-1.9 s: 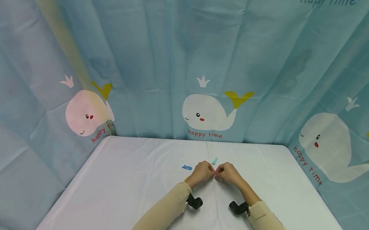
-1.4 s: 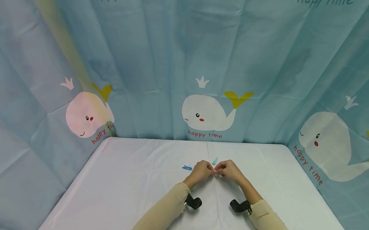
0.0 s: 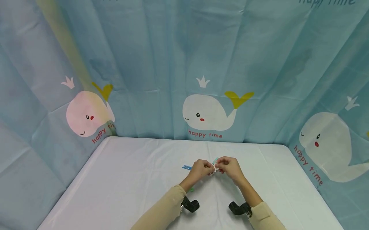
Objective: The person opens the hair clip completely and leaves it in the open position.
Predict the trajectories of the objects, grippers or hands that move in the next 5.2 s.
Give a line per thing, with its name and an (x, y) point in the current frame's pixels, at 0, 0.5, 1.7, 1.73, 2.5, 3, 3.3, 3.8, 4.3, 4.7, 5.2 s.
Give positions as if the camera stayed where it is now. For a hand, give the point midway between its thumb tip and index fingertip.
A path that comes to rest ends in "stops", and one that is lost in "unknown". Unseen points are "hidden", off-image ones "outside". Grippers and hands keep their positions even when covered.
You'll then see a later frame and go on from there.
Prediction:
white hair clip: (216, 169) (216, 169) (214, 172) (214, 172) (214, 174) (215, 176) (215, 177) (214, 176) (214, 175) (212, 175) (211, 174)
left hand: (211, 171) (212, 171) (208, 176) (208, 176) (208, 179) (209, 179) (209, 178) (208, 177) (207, 177) stops
right hand: (213, 166) (213, 165) (214, 173) (214, 174) (215, 175) (216, 177) (215, 178) (215, 176) (214, 175) (213, 175) (210, 175)

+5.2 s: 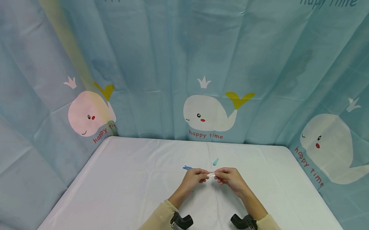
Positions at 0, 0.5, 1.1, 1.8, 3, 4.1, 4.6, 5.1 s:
white hair clip: (211, 175) (210, 173) (208, 169) (209, 170) (211, 175) (214, 178) (215, 181) (215, 182)
left hand: (206, 176) (203, 175) (202, 171) (203, 173) (205, 178) (207, 180) (208, 183) (208, 184)
right hand: (211, 175) (209, 174) (208, 169) (209, 170) (212, 174) (215, 178) (216, 181) (216, 183)

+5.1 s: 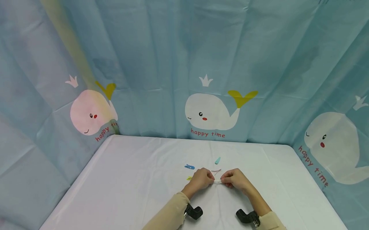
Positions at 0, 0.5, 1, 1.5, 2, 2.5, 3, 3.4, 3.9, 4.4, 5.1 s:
left hand: (210, 184) (210, 182) (210, 174) (210, 165) (210, 161) (209, 162) (209, 163) (210, 164) (210, 163) stops
right hand: (218, 182) (218, 180) (219, 171) (219, 164) (216, 163) (216, 164) (215, 166) (215, 166) (215, 164) stops

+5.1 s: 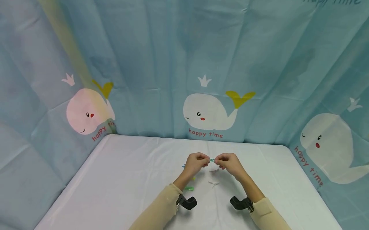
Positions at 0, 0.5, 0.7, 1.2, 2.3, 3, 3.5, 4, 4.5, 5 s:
light teal hair clip: (212, 160) (212, 165) (212, 167) (211, 171) (210, 174) (210, 176) (209, 173) (211, 174) (212, 176) (214, 178)
left hand: (206, 160) (206, 164) (206, 167) (205, 170) (204, 175) (204, 177) (203, 174) (204, 175) (205, 176) (208, 182)
right hand: (212, 162) (212, 167) (212, 170) (211, 174) (210, 177) (209, 177) (208, 174) (210, 175) (211, 175) (214, 178)

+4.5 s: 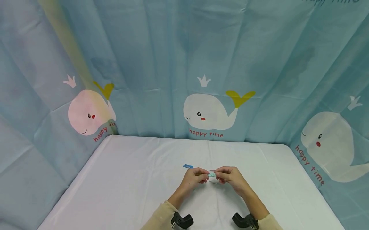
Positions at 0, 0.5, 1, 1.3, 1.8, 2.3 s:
light teal hair clip: (212, 175) (215, 178) (216, 185) (218, 189) stops
left hand: (206, 176) (208, 182) (210, 188) (212, 192) stops
right hand: (212, 175) (215, 178) (216, 187) (217, 190) stops

